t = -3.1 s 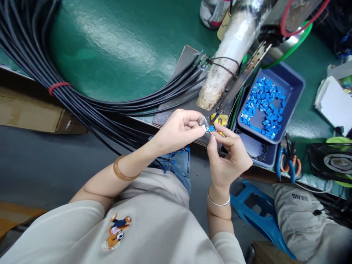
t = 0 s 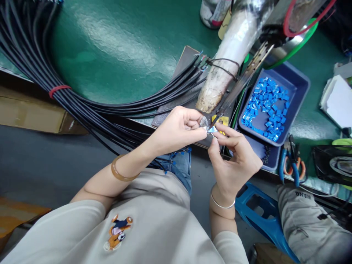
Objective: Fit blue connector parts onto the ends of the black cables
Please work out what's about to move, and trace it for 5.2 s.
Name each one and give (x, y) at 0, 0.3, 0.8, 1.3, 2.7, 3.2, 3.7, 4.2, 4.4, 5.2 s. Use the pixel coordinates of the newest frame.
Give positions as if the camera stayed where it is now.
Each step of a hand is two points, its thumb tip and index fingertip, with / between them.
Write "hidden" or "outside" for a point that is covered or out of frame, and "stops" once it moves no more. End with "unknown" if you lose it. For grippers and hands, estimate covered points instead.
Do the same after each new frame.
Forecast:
black cable: (190, 126) (188, 128) (189, 133) (188, 135) (191, 131) (191, 131) (192, 131) (188, 131) (189, 129) (187, 141)
blue connector: (212, 130) (210, 131) (208, 134) (208, 136) (212, 132) (212, 132) (212, 133) (211, 132) (212, 130) (212, 142)
thin silver solder wire: (212, 134) (211, 135) (211, 134) (211, 134) hidden hidden hidden hidden hidden (218, 138)
left hand: (203, 134)/(200, 137) (201, 135)/(197, 137) (203, 136)/(197, 139) (202, 137)/(201, 138) (204, 134)/(204, 135) (204, 134)/(205, 135) (205, 135)/(204, 136) (206, 137)/(203, 138) (207, 136)/(206, 136) (199, 146)/(198, 139)
right hand: (212, 141)/(214, 143) (211, 141)/(212, 144) (212, 139)/(210, 141) (211, 140)/(209, 140) (213, 137)/(211, 141) (212, 137)/(211, 140) (213, 138)/(211, 142) (211, 139)/(210, 141) (212, 139)/(211, 141) (222, 146)/(223, 149)

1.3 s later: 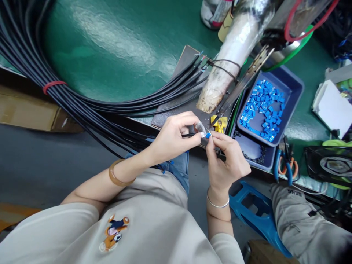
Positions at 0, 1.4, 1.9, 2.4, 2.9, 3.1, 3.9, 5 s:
black cable: (188, 135) (191, 130) (191, 130) (192, 130) (188, 130) (189, 129) (186, 141) (178, 147)
blue connector: (208, 136) (212, 132) (211, 132) (211, 132) (210, 132) (212, 130) (212, 142) (208, 148)
thin silver solder wire: (210, 133) hidden hidden hidden hidden hidden (218, 138) hidden
left hand: (201, 137)/(200, 137) (204, 133)/(204, 134) (204, 134)/(204, 135) (205, 134)/(203, 136) (205, 136)/(202, 137) (207, 136)/(205, 136) (198, 145)/(198, 139) (202, 152)/(191, 154)
right hand: (210, 139)/(208, 140) (212, 137)/(211, 140) (211, 137)/(210, 140) (212, 138)/(211, 142) (211, 139)/(209, 141) (211, 139)/(211, 141) (222, 146)/(223, 149) (214, 150)/(211, 150)

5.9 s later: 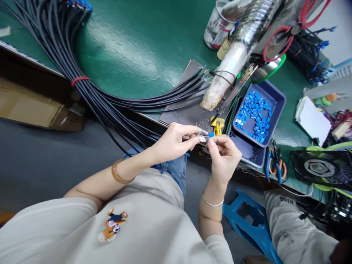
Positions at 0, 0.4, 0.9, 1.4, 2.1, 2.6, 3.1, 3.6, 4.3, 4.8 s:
black cable: (188, 136) (189, 134) (191, 128) (192, 128) (190, 138) (190, 140) (187, 140) (188, 134) (193, 127) (193, 127)
blue connector: (211, 135) (210, 133) (211, 128) (212, 128) (214, 135) (212, 137) (208, 140) (207, 135) (212, 126) (213, 126)
thin silver solder wire: hidden hidden hidden hidden (228, 141) hidden hidden hidden (210, 130) (210, 129)
left hand: (204, 139)/(199, 146) (206, 134)/(203, 139) (207, 129)/(202, 134) (208, 128)/(205, 133) (203, 141)/(201, 143) (200, 142)/(202, 145) (202, 144)/(198, 147) (203, 138)/(198, 141) (206, 129)/(198, 132) (206, 128)/(198, 131)
right hand: (212, 140)/(211, 144) (224, 141)/(228, 138) (210, 134)/(212, 134) (210, 135)/(211, 135) (232, 139)/(225, 143) (208, 142)/(206, 146) (233, 149)/(235, 146) (207, 142)/(208, 141) (210, 135)/(211, 134) (211, 134)/(212, 132)

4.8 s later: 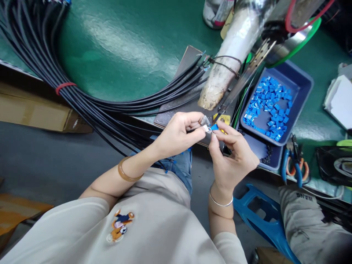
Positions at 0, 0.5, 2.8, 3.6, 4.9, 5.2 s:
black cable: (191, 130) (191, 129) (177, 158) hidden hidden hidden
black cable: hidden hidden hidden (184, 189) (189, 141) (187, 140)
thin silver solder wire: (212, 131) (211, 130) (267, 131) (263, 113) hidden hidden
left hand: (207, 130)/(197, 135) (206, 130)/(199, 135) (193, 165)/(192, 160) (193, 194)/(189, 195) (205, 140)/(194, 148) (205, 141)/(200, 140)
right hand: (213, 137)/(214, 136) (213, 136)/(213, 135) (261, 155)/(262, 154) (254, 140)/(254, 141) (202, 156)/(200, 146) (198, 161)/(195, 155)

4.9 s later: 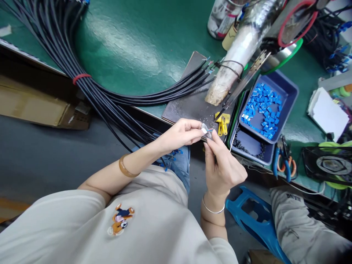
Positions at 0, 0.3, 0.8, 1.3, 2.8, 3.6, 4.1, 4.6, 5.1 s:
black cable: (195, 133) (193, 132) (204, 142) (195, 135) (196, 135) (195, 138) (192, 139) (179, 137) (176, 145)
thin silver solder wire: hidden hidden (237, 133) (221, 137) hidden hidden (239, 137) stops
left hand: (210, 132)/(199, 139) (211, 132)/(204, 133) (207, 145)/(212, 148) (217, 140)/(209, 140) (212, 137)/(210, 141) (209, 145)/(204, 145) (197, 140)/(195, 145) (190, 137)/(185, 134) (190, 154)/(188, 155)
right hand: (206, 147)/(206, 137) (203, 150)/(202, 144) (239, 146)/(243, 144) (222, 139)/(222, 139) (219, 136)/(217, 136) (217, 138)/(217, 137) (239, 152)/(234, 151) unknown

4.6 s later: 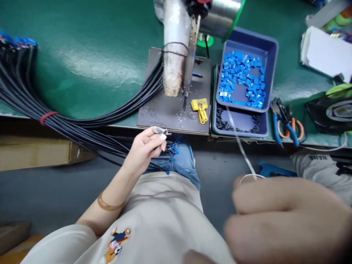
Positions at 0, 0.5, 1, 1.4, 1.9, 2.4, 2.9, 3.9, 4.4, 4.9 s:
black cable: (155, 139) (150, 150) (165, 137) (150, 131) (159, 126) (163, 126) (169, 127) (165, 124) (166, 116) (165, 114)
blue connector: hidden hidden hidden hidden hidden (252, 88) (188, 122) (187, 118) (185, 111) (185, 108)
thin silver solder wire: (207, 121) (207, 122) (212, 114) (257, 58) hidden hidden hidden hidden hidden hidden
left hand: (166, 136)/(162, 134) (165, 154)/(169, 155) (181, 140)/(182, 142) (157, 123)/(163, 119) (177, 121)/(174, 123) (181, 123)/(182, 123) (186, 127)/(182, 129) (182, 123)/(181, 127) (182, 115)/(181, 121) (181, 113)/(180, 119)

